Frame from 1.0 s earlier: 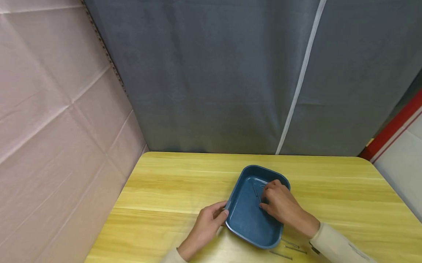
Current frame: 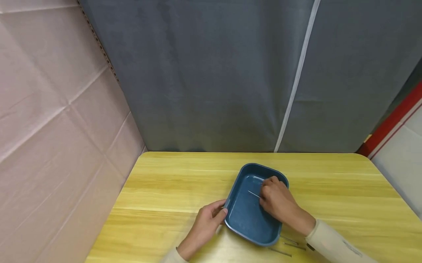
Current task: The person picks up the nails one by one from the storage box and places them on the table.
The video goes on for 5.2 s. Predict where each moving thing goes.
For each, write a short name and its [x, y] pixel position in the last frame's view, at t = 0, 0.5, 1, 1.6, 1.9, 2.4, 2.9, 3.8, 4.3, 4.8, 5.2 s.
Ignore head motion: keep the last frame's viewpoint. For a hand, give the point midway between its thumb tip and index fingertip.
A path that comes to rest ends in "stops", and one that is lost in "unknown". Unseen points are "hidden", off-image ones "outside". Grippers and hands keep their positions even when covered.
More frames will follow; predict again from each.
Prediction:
thin metal nail: [255, 195] [256, 195] [255, 198] [257, 199] [259, 203] [265, 221] [267, 238] [273, 255] [271, 256] [273, 259] [267, 260]
right hand: [263, 200] [264, 201] [264, 206] [266, 209] [268, 213] [272, 229] [272, 246] [276, 260] outside outside [280, 258]

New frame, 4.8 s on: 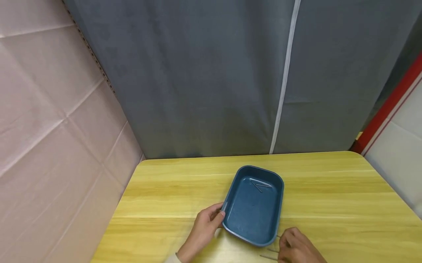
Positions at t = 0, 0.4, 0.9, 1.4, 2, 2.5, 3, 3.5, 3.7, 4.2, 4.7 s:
thin metal nail: [257, 188] [257, 188] [257, 188] [257, 188] [257, 188] [257, 188] [257, 188] [256, 188] [255, 189] [254, 190] [256, 198]
right hand: outside [278, 257] [279, 224] [273, 207] [268, 198] [264, 194] [265, 195] [263, 192] [263, 191] [264, 195] [265, 205]

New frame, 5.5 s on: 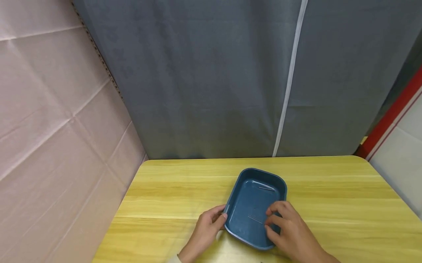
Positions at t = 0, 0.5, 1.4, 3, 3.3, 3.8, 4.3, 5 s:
thin metal nail: [257, 221] [256, 241] hidden hidden hidden hidden hidden hidden
right hand: [267, 231] [263, 247] unknown

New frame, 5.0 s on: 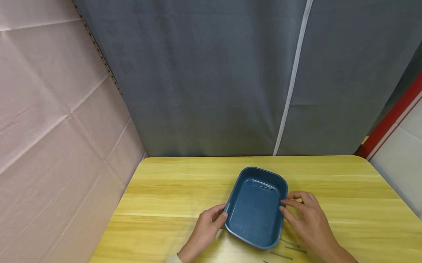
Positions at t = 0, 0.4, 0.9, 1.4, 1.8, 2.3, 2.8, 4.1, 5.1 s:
right hand: [282, 209] [280, 204] [276, 199] [273, 196] [271, 194] [270, 192] [270, 190] [272, 187] [269, 193]

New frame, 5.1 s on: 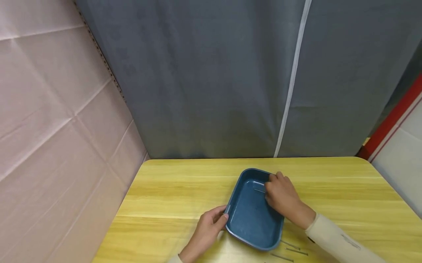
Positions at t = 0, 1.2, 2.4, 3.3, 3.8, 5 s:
thin metal nail: [260, 191] [260, 193] [268, 210] [280, 244] [274, 257] hidden
right hand: [270, 194] [268, 200] [277, 218] [288, 252] outside outside

